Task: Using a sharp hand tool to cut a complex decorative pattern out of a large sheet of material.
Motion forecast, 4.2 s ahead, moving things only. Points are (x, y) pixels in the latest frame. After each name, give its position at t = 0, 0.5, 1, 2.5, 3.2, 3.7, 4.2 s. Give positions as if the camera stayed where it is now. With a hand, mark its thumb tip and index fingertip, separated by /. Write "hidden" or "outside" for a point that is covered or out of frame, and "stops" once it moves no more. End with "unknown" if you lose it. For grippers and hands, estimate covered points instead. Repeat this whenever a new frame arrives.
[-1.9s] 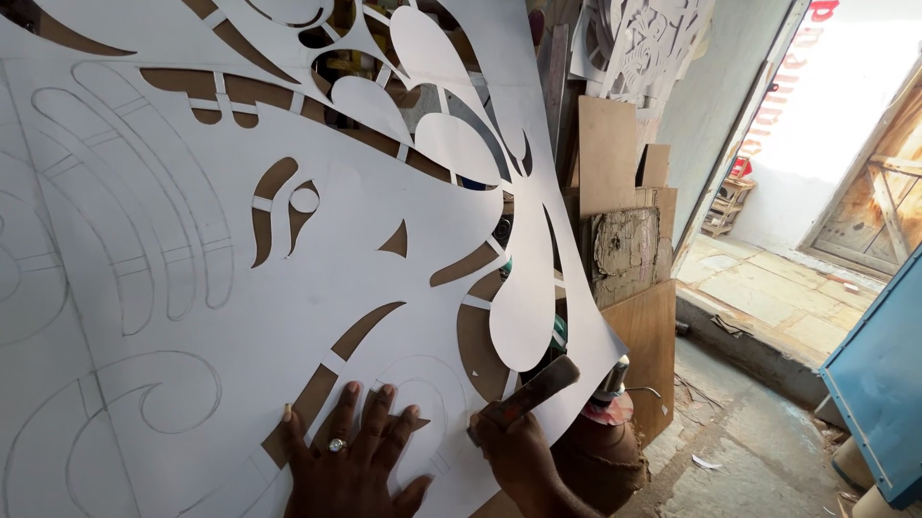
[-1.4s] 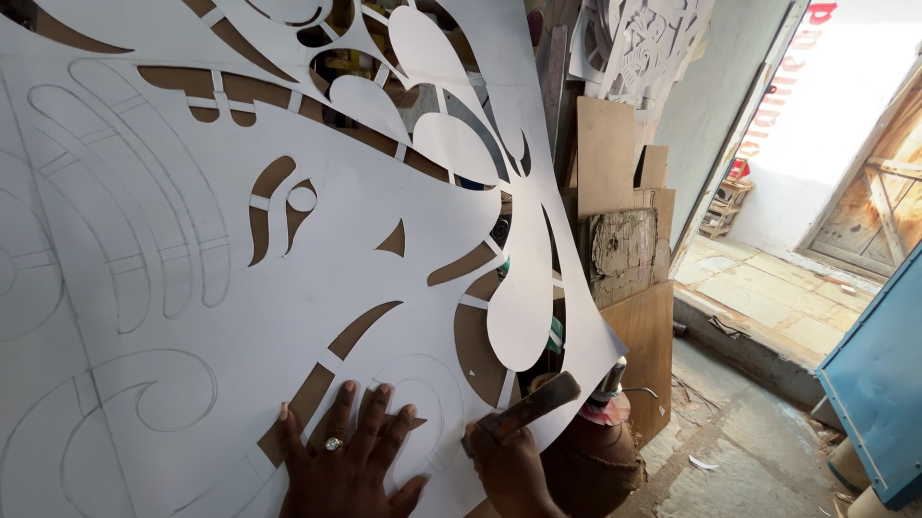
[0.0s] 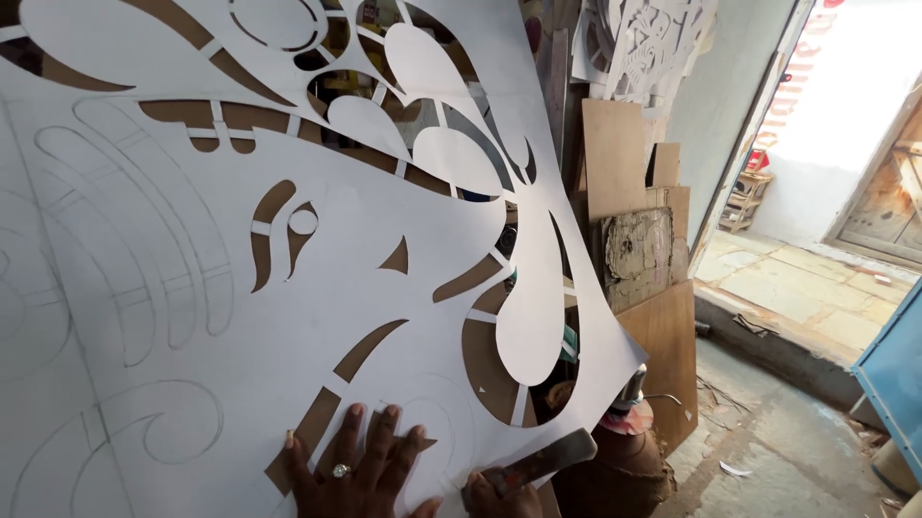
flat steel cutting knife: hidden hidden (555, 450) (563, 382) hidden hidden hidden
left hand: (435, 499)/(416, 430) (434, 501)/(416, 430) (434, 506)/(415, 432) (418, 459)/(411, 429) (424, 466)/(412, 427) (413, 469)/(406, 426) (414, 496)/(400, 424)

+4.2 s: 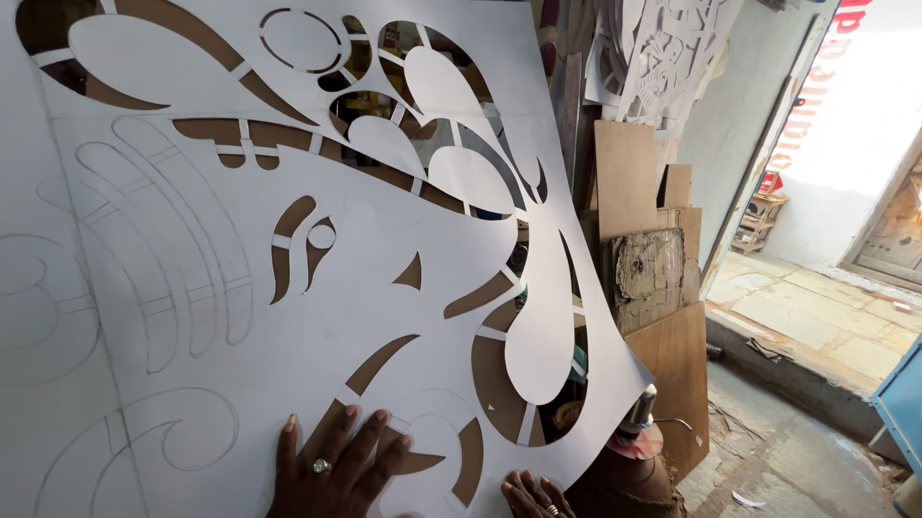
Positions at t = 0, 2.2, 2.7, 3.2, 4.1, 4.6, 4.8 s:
large white paper stencil sheet: (301, 305) (296, 293) (275, 294) (253, 293) (228, 344) stops
flat steel cutting knife: hidden hidden hidden hidden (365, 367) (348, 375) (344, 376)
right hand: (513, 492)/(508, 476) (497, 517)/(490, 490) outside/(458, 510) outside/(437, 507) (343, 419)/(335, 411) (337, 424)/(336, 413) (336, 423)/(338, 413)

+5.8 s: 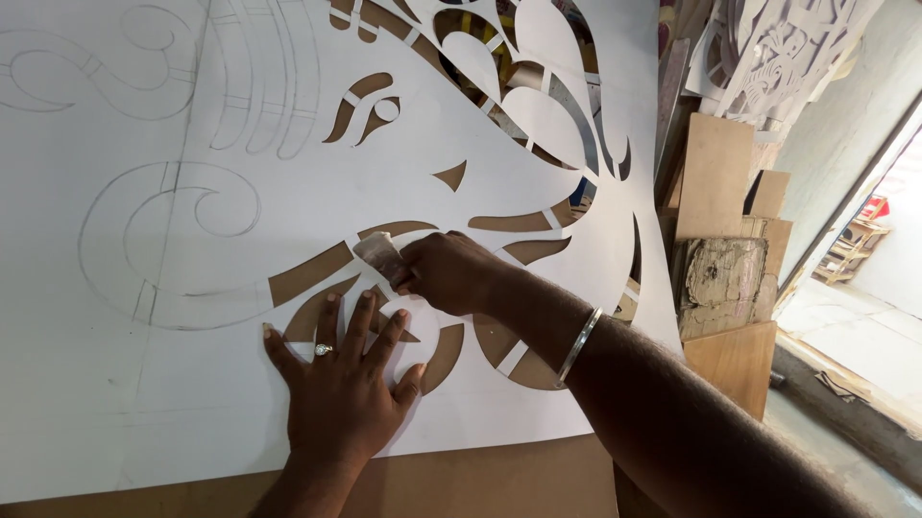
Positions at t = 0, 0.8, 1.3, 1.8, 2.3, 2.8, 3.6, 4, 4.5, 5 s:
flat steel cutting knife: (385, 260) (403, 246) (410, 244) (421, 240) (432, 240) (443, 244) (459, 251) (458, 251) (408, 230) (406, 233)
right hand: (403, 285)/(400, 284) (406, 285)/(417, 286) (410, 286)/(425, 291) (419, 289)/(427, 289) (426, 293)/(432, 295) (429, 298)/(443, 298) (437, 302)/(447, 310) (440, 302)/(451, 310) (387, 273)/(389, 266) (382, 274)/(387, 267)

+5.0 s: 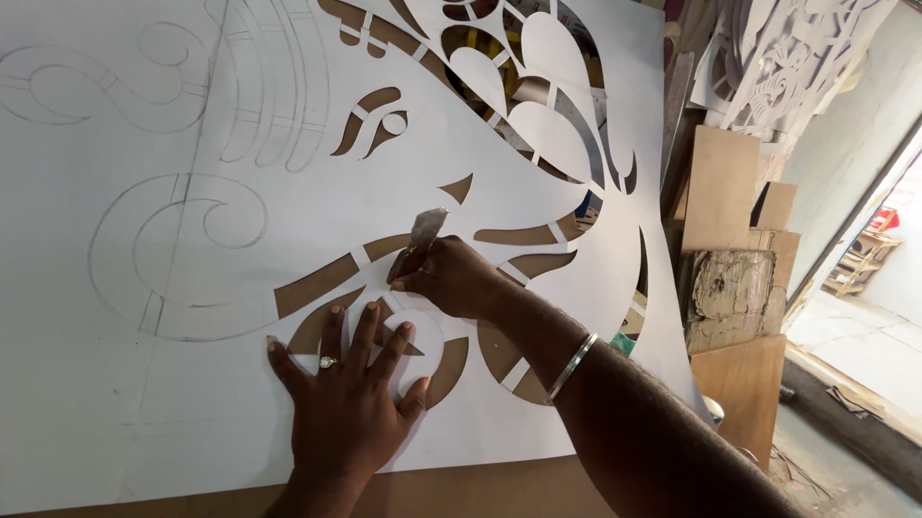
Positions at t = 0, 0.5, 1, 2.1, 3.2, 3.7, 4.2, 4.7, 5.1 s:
flat steel cutting knife: (418, 246) (418, 247) (416, 247) (390, 250) (410, 242) (423, 239) (435, 234) (444, 233) (455, 234)
right hand: (394, 287)/(398, 279) (395, 286)/(398, 280) (393, 288)/(397, 281) (393, 282)/(393, 282) (413, 280)/(412, 271) (419, 281)/(429, 272) (428, 281)/(434, 278) (436, 281)/(447, 275) (441, 284)/(449, 283)

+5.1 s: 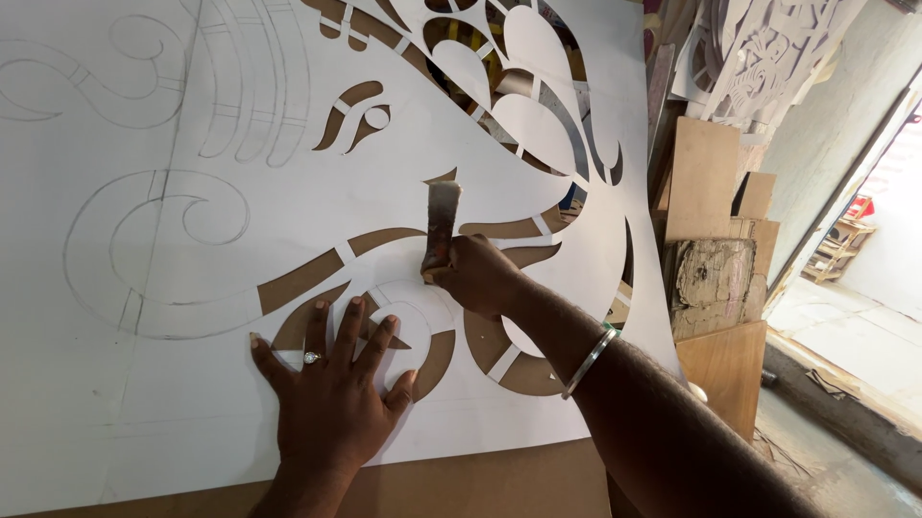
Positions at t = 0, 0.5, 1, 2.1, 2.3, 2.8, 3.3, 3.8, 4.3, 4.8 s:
flat steel cutting knife: (439, 227) (451, 231) (457, 231) (464, 230) (467, 230) stops

